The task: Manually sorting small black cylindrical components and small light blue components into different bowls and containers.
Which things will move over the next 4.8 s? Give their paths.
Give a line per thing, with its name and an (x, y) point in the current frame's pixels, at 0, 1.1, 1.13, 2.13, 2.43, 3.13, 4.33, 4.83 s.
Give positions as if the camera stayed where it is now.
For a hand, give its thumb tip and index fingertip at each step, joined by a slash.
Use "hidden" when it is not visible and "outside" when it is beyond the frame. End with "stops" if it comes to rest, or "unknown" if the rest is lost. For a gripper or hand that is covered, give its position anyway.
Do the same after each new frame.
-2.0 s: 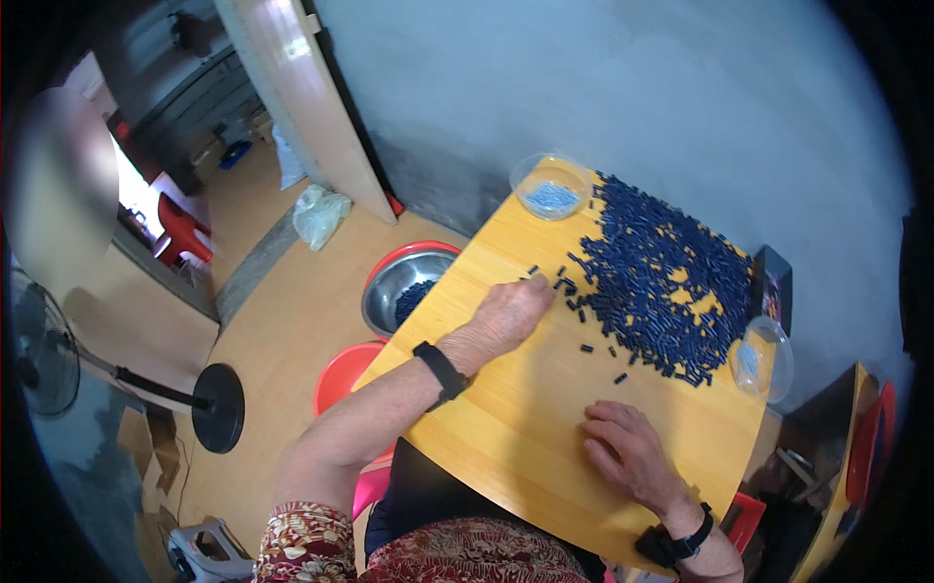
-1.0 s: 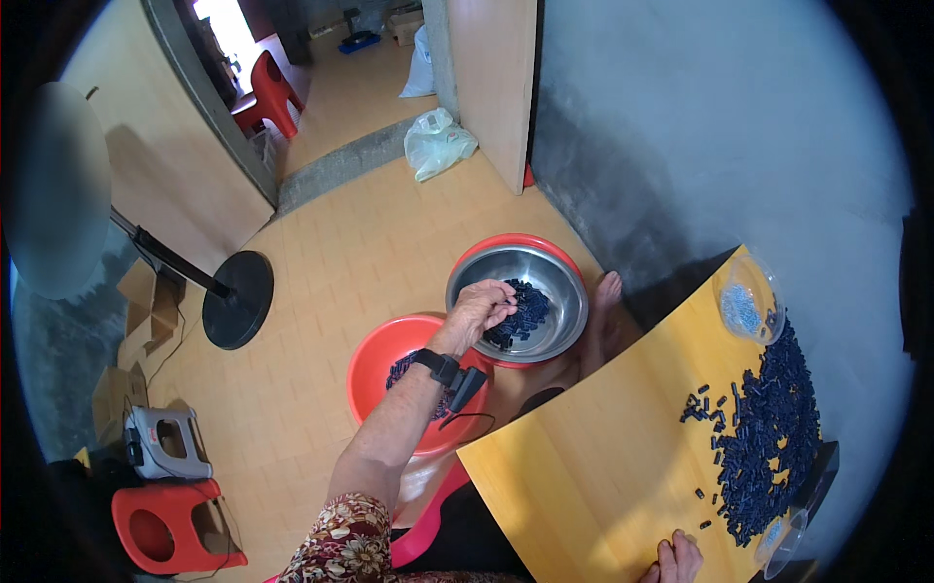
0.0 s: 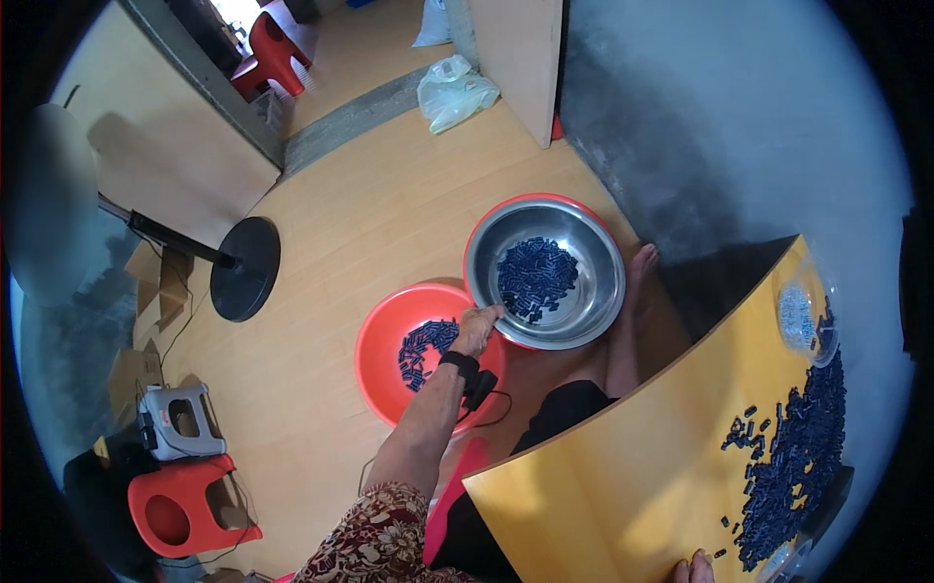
steel bowl of dark components: (544, 274) (324, 303) (326, 301) (412, 231) stops
left hand: (502, 308)/(500, 318) (318, 355)/(313, 367) (320, 352)/(315, 364) (403, 272)/(398, 282) (415, 272)/(412, 284) (435, 291)/(445, 291) (678, 523)/(689, 497) (717, 509)/(727, 496)
right hand: outside/(685, 560) (681, 575)/(694, 551) (680, 575)/(694, 552) outside/(696, 560) outside/(695, 560) outside/(695, 561) outside outside

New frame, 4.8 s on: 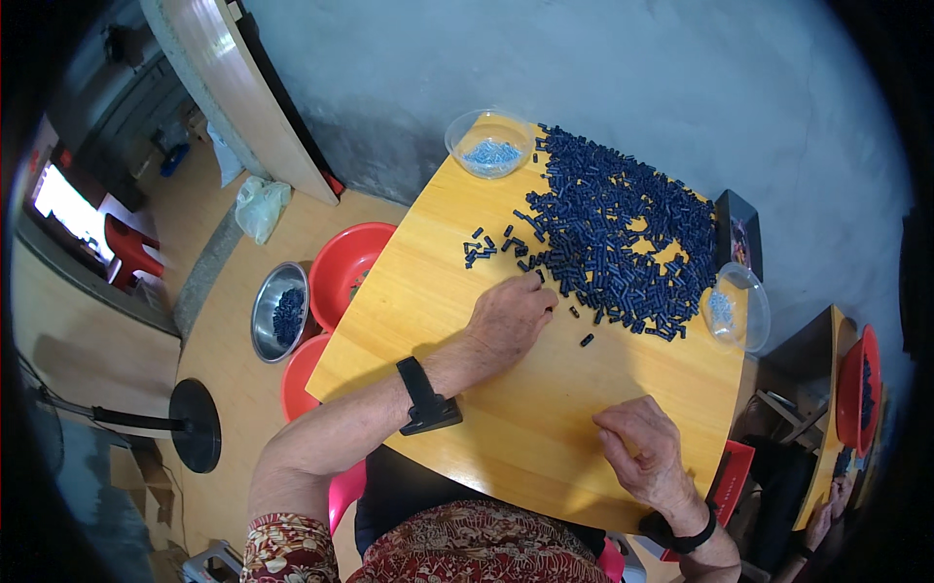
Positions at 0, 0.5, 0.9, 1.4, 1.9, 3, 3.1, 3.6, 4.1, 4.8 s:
clear plastic bowl of light blue components: (490, 144) (490, 144) (490, 144) (490, 144) (490, 144) (490, 144) (490, 144) (490, 144) (487, 151) (491, 283)
small black cylindrical component: (549, 308) (547, 350) (544, 392) (538, 455) (541, 468) (492, 414) (501, 419) (477, 406) (478, 409) (422, 369)
left hand: (551, 315)/(551, 301) (557, 412)/(560, 406) (522, 442)/(535, 432) (531, 463)/(541, 449) (534, 477)/(545, 461) (490, 416)/(498, 409) (499, 425)/(504, 418) (473, 408)/(480, 405) (473, 414)/(483, 411) (425, 374)/(434, 365)
right hand: (607, 434)/(606, 421) (566, 440)/(571, 406) (530, 452)/(527, 438) (540, 465)/(546, 453) (544, 473)/(544, 471) (621, 329)/(621, 321) (557, 411)/(556, 393) (538, 153)/(545, 153) (523, 169)/(527, 161) (561, 283)/(557, 260)

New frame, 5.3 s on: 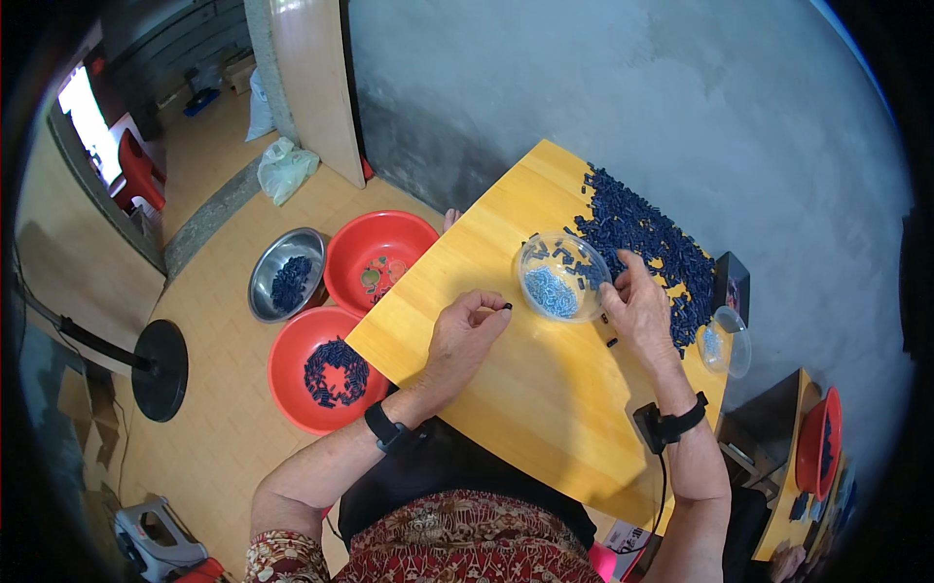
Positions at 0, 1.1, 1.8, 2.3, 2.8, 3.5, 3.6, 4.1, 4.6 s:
clear plastic bowl of light blue components: (562, 278) (557, 285) (563, 283) (553, 229) (517, 210) (531, 196) (533, 195) (496, 164) (519, 182)
small black cylindrical component: (508, 306) (515, 266) (527, 273) (514, 220) (481, 204) (503, 196) (505, 193) (459, 167) (486, 179)
pinch of small light blue components: hidden (548, 288) (634, 323) (636, 324) (627, 313) (623, 323) hidden hidden hidden
left hand: (505, 317)/(503, 309) (512, 273)/(508, 268) (525, 278)/(517, 277) (507, 228)/(505, 229) (479, 211)/(479, 211) (502, 202)/(496, 203) (504, 199)/(499, 199) (462, 167)/(459, 169) (485, 182)/(482, 182)
right hand: (611, 289)/(618, 263) (549, 300)/(539, 285) (632, 330)/(630, 319) (639, 330)/(638, 319) (631, 317)/(631, 308) (629, 328)/(630, 323) (626, 331)/(628, 323) (539, 404)/(535, 375) (495, 419)/(498, 354)

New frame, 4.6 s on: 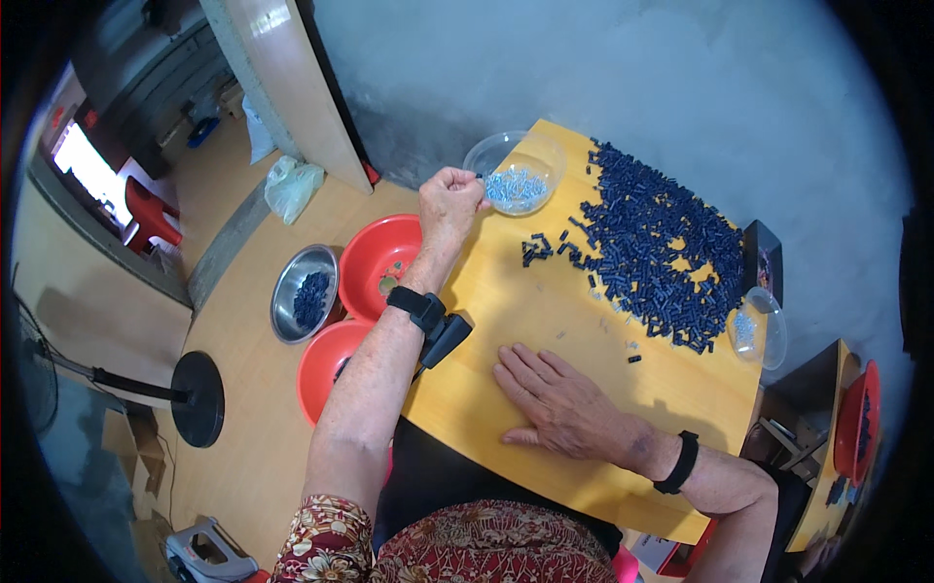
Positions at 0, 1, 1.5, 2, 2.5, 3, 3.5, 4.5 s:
clear plastic bowl of light blue components: (515, 175) (547, 159) stops
small black cylindrical component: (479, 176) (551, 293) (567, 395) (543, 430) (521, 406) (516, 403) (518, 401) (545, 404)
left hand: (478, 180)/(476, 180) (542, 296)/(545, 290) (558, 399)/(568, 391) (536, 435)/(544, 428) (520, 418)/(523, 410) (515, 412)/(520, 404) (517, 411)/(520, 402) (541, 421)/(547, 405)
right hand: (506, 437)/(506, 369) (603, 369)/(605, 335) (565, 410)/(573, 393) (556, 447)/(555, 436) (580, 278)/(574, 272) (573, 275)/(569, 271) (565, 290)/(565, 287) (570, 430)/(574, 417)

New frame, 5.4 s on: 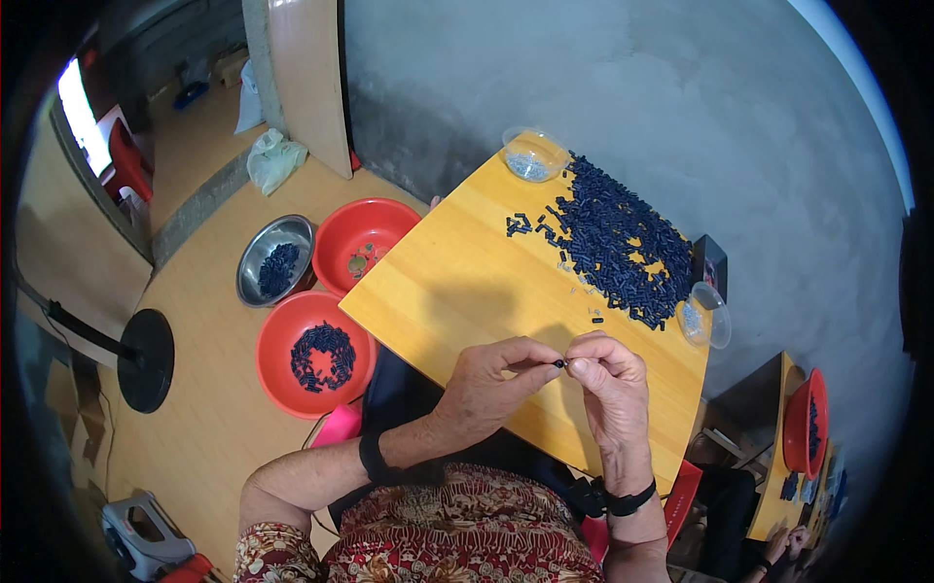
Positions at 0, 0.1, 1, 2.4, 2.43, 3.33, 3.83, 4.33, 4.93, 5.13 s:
small black cylindrical component: (559, 363) (558, 361) (550, 362) hidden hidden hidden hidden (506, 356) (516, 356) hidden
left hand: (551, 373)/(557, 363) (551, 371)/(556, 363) (545, 370)/(544, 363) (542, 381)/(545, 382) (544, 382)/(547, 383) (514, 349)/(515, 356) (498, 349)/(504, 353) (501, 358)/(506, 361) (512, 360)/(515, 366) (515, 360)/(519, 363)
right hand: (574, 367)/(575, 356) (572, 368)/(573, 356) (555, 377)/(559, 360) (544, 387)/(554, 376) (545, 387)/(555, 377) (687, 144)/(658, 128) (531, 208)/(532, 212) (524, 224)/(520, 223) (532, 225)/(530, 220) (532, 208)/(528, 204)

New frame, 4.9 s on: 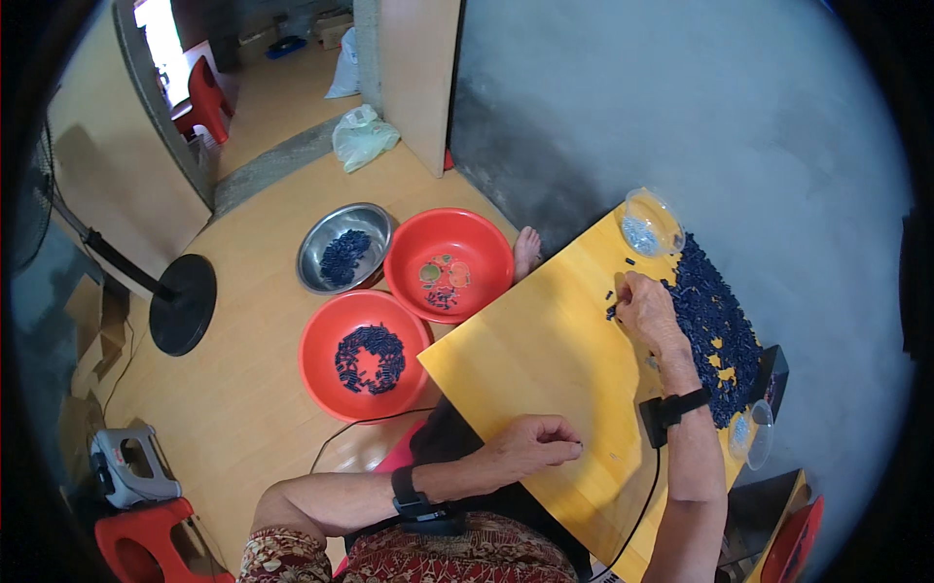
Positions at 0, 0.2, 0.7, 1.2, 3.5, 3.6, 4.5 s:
right hand: (629, 301)/(629, 296) (636, 289)/(634, 282) (530, 253)/(526, 254) (643, 264)/(638, 265) (594, 288)/(596, 296) (584, 277)/(585, 285) (712, 365)/(707, 362)

